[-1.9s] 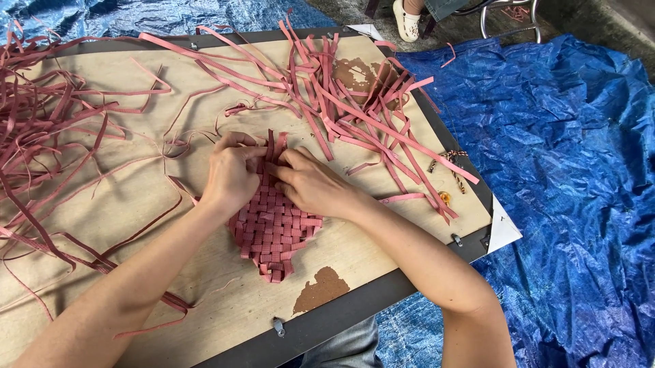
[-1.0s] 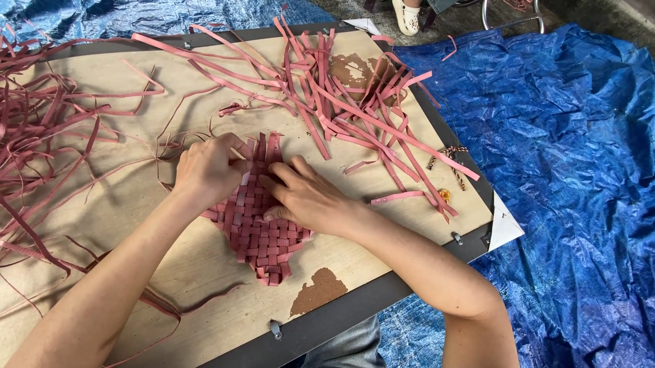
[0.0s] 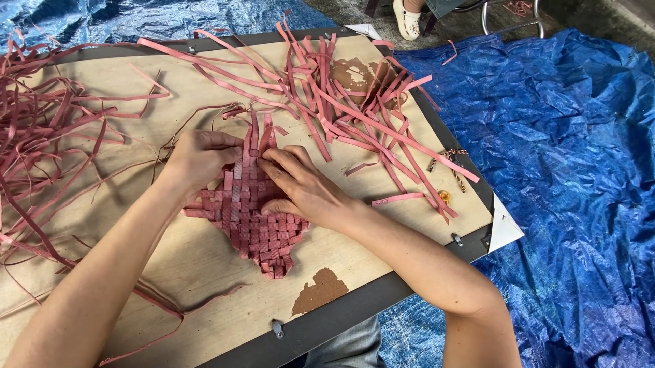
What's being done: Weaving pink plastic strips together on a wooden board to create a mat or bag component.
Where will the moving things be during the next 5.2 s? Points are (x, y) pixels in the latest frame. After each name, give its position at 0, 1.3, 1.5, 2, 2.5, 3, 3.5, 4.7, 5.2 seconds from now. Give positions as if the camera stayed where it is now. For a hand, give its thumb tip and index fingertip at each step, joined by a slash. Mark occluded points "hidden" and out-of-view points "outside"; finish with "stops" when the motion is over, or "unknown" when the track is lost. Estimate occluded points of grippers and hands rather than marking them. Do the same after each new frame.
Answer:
left hand: (239, 156)/(243, 146) (249, 143)/(243, 154) (238, 139)/(236, 155) (246, 142)/(239, 167) (242, 139)/(238, 164) (238, 137)/(234, 165) (237, 135)/(236, 163) (234, 138)/(237, 162) (241, 133)/(241, 161)
right hand: (263, 213)/(261, 165) (259, 217)/(252, 157) (255, 213)/(248, 155) (257, 216)/(259, 178) (257, 214)/(251, 153) (245, 189)/(243, 142) (250, 186)/(244, 143) (251, 180)/(250, 148) (252, 175)/(257, 152)

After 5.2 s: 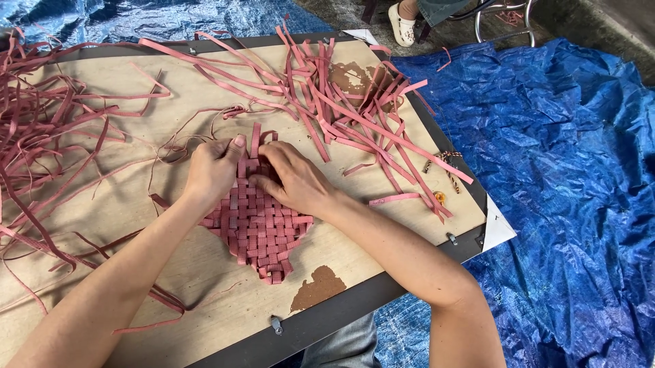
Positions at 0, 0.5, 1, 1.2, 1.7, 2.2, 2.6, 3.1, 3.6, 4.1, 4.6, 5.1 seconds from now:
left hand: (243, 135)/(243, 163) (237, 142)/(231, 169) (255, 159)/(238, 173) (253, 167)/(237, 183) (264, 162)/(256, 167) (261, 161)/(255, 161) (262, 169)/(257, 160) (264, 174)/(258, 162) (263, 172)/(255, 163) (260, 167)/(251, 168) (262, 166)/(254, 162) (252, 168)/(249, 165)
right hand: (254, 176)/(259, 153) (262, 172)/(267, 172) (265, 178)/(270, 177) (265, 178)/(268, 176) (265, 170)/(268, 172) (267, 174)/(260, 147) (272, 169)/(263, 165) (274, 165)/(263, 165) (269, 162)/(265, 166) (273, 174)/(265, 153) (266, 170)/(256, 155) (267, 169)/(259, 157)

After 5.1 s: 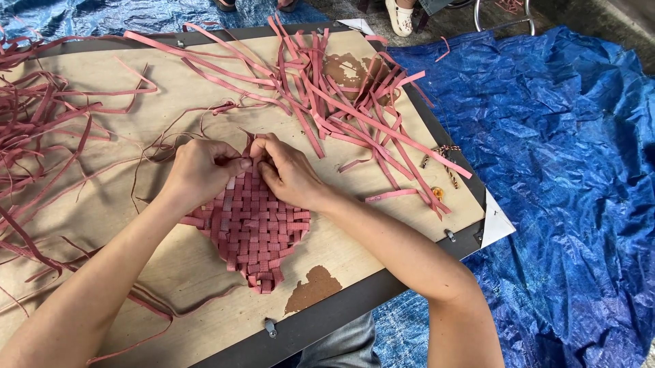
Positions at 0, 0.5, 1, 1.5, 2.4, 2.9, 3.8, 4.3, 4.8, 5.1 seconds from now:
right hand: (260, 166)/(251, 153) (259, 161)/(254, 152) (266, 167)/(265, 161) (266, 165)/(264, 167) (278, 157)/(277, 138) (275, 154)/(274, 140) (274, 158)/(270, 133) (264, 169)/(260, 156) (258, 165)/(258, 153) (250, 176)/(254, 154)

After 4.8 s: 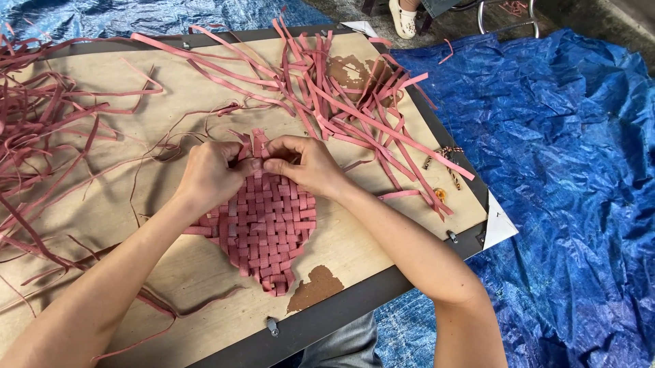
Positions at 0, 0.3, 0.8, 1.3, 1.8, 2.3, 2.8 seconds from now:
left hand: (251, 163)/(246, 167) (255, 166)/(249, 165) (259, 166)/(254, 158) (255, 165)/(251, 165) (248, 161)/(247, 158) (266, 161)/(265, 155) (262, 160)/(265, 152)
right hand: (265, 164)/(264, 152) (256, 175)/(261, 153) (267, 165)/(274, 147) (261, 170)/(277, 147) (275, 153)/(274, 140) (274, 153)/(283, 144) (274, 151)/(276, 142)

